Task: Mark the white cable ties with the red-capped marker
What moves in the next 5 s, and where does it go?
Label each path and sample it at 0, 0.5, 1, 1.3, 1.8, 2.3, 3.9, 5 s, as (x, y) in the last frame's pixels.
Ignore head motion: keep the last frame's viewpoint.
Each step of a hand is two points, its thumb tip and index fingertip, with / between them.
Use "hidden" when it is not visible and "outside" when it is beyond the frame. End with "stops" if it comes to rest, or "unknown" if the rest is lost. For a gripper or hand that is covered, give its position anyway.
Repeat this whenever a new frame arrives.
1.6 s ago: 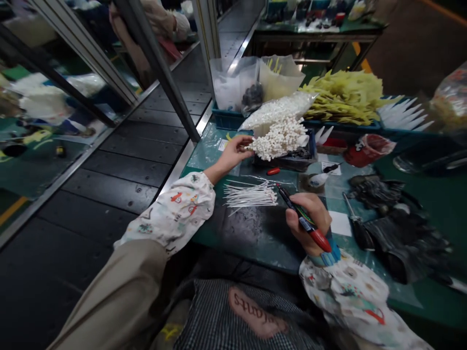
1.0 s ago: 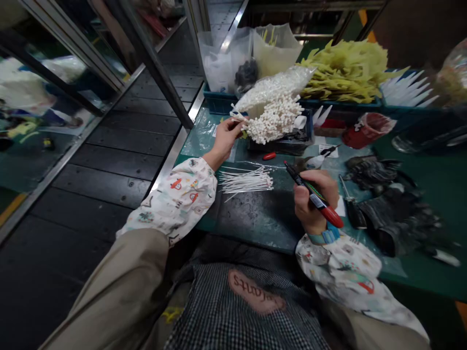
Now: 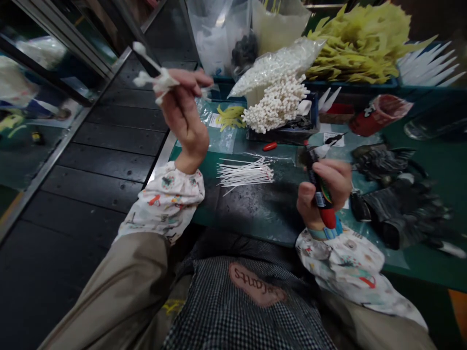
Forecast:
black and red marker pen: (320, 185) (320, 166) (300, 174) (302, 167) (303, 167) (303, 167) hidden (300, 192)
small bunch of white cable ties: (165, 80) (266, 165) (262, 167) (263, 168) (263, 167) (262, 166) (256, 163) (256, 163)
left hand: (185, 100)/(196, 98) (271, 171)/(270, 182) (272, 171)/(269, 182) (273, 172)/(269, 181) (270, 170)/(268, 179) (270, 172)/(260, 184) (266, 167)/(256, 177) (267, 166)/(258, 176)
right hand: (299, 183)/(310, 165) (304, 163)/(307, 150) (284, 171)/(283, 161) (277, 168)/(290, 160) stops

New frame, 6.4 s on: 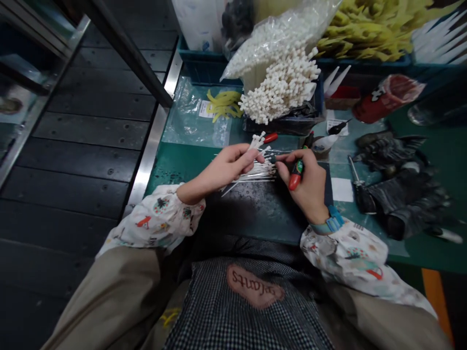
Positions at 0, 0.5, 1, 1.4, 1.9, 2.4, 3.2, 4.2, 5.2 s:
black and red marker pen: (299, 166) (306, 164) (309, 163) (309, 163) (302, 165) (309, 167) (360, 169) (322, 173) (374, 159)
small bunch of white cable ties: (252, 149) (264, 164) (264, 165) (266, 167) (265, 168) (264, 161) (263, 168) (260, 201) (262, 162)
left hand: (262, 149)/(261, 164) (272, 168)/(268, 180) (270, 169)/(258, 187) (272, 172)/(258, 190) (271, 173)/(257, 189) (270, 165)/(264, 176) (262, 166)/(261, 170) (258, 195)/(262, 196) (262, 164)/(265, 161)
right hand: (276, 164)/(287, 162) (275, 167)/(292, 161) (275, 167)/(294, 159) (274, 167)/(294, 159) (271, 169)/(287, 162) (282, 164)/(294, 161) (339, 161)/(335, 145) (298, 168)/(291, 181) (360, 151)/(352, 141)

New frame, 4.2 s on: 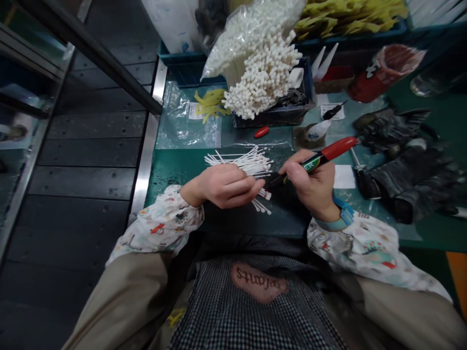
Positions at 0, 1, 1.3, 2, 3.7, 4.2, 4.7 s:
black and red marker pen: (312, 163) (364, 143) (310, 158) (307, 153) (307, 179) (299, 189) (318, 180)
small bunch of white cable ties: (256, 197) (254, 158) (255, 161) (258, 169) (253, 162) (254, 163) (253, 157)
left hand: (253, 192)/(258, 192) (254, 160)/(258, 157) (260, 161)/(269, 174) (266, 170)/(272, 182) (255, 159)/(248, 168) (256, 161)/(249, 170) (248, 160)/(249, 157)
right hand: (286, 161)/(282, 175) (347, 136)/(341, 126) (291, 153)/(291, 139) (273, 161)/(291, 144) (283, 179)/(284, 159) (274, 179)/(271, 175) (293, 172)/(292, 160)

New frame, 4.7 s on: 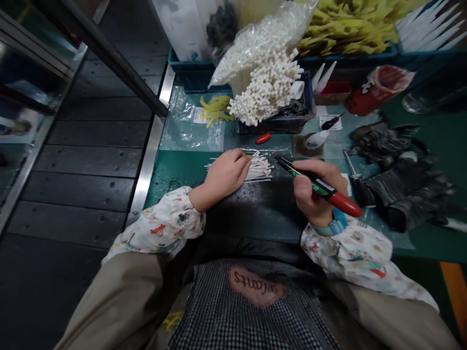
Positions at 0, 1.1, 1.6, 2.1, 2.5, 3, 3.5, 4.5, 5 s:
black and red marker pen: (317, 186) (311, 185) (320, 175) (307, 165) (306, 163) (300, 164) (304, 162) (318, 166) (300, 192)
small bunch of white cable ties: hidden (218, 94) (184, 111) (261, 166) (260, 165) (260, 165) (260, 165) (256, 165) (255, 164)
left hand: (250, 164)/(250, 162) (223, 94)/(224, 93) (197, 114)/(210, 114) (266, 169)/(256, 186) (265, 166)/(256, 183) (263, 169)/(256, 182) (262, 169)/(256, 182) (261, 166)/(253, 179) (259, 167)/(250, 180)
right hand: (293, 177)/(292, 166) (290, 178)/(286, 173) (297, 174)/(303, 155) (277, 166)/(289, 153) (275, 167)/(286, 153) (274, 166)/(284, 155) (272, 168)/(286, 155) (301, 157)/(297, 148) (273, 185)/(279, 176)

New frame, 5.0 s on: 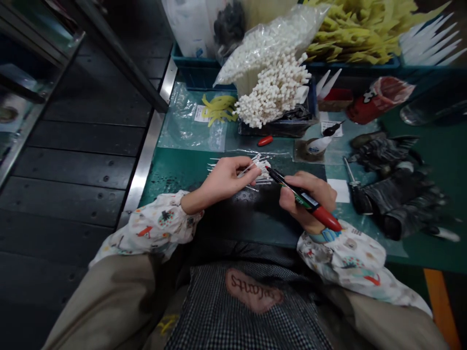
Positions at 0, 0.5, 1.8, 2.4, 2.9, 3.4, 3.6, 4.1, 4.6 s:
black and red marker pen: (304, 198) (317, 171) (300, 176) (306, 186) (319, 193) (300, 204) (309, 199) (294, 198) (300, 193)
small bunch of white cable ties: (258, 167) (258, 168) (258, 174) (258, 179) (254, 166) stops
left hand: (262, 170)/(252, 183) (263, 169)/(255, 181) (266, 177)/(257, 194) (268, 176)/(263, 189) (258, 167)/(253, 176) (257, 168)/(251, 178) (253, 160)/(253, 165) (255, 163)/(252, 171) (252, 161)/(251, 165)
right hand: (276, 189)/(283, 181) (296, 170)/(300, 154) (269, 175)/(283, 170) (270, 183)/(290, 183) (297, 191)/(306, 169) (274, 192)/(275, 185) (282, 188)/(285, 177) (272, 187)/(271, 183) (277, 182)/(277, 178)

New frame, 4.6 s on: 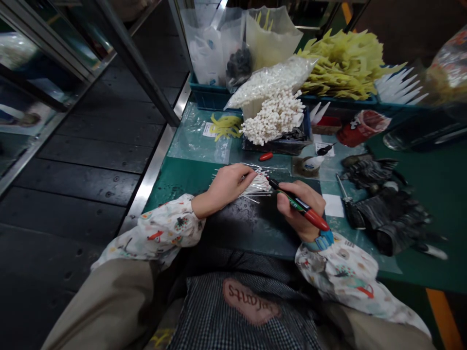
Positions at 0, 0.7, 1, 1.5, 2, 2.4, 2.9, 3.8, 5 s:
black and red marker pen: (298, 203) (300, 201) (300, 203) (301, 204) (307, 184) (307, 181) (304, 182) (304, 181) (300, 184)
small bunch of white cable ties: hidden hidden (240, 121) (214, 105) (264, 174) (266, 177) (266, 181) stops
left hand: (254, 174)/(253, 177) (240, 139)/(243, 122) (245, 127)/(244, 125) (220, 106)/(222, 106) (268, 177)/(269, 187) (269, 184)/(262, 198) (270, 186)/(262, 199) (268, 183)/(262, 196) (265, 185)/(262, 193)
right hand: (277, 193)/(277, 189) (282, 191)/(282, 187) (281, 193)/(280, 189) (281, 193)/(281, 188) (291, 178)/(290, 167) (279, 181)/(292, 170) (277, 182)/(289, 173) (274, 183)/(290, 172) (271, 184)/(286, 175)

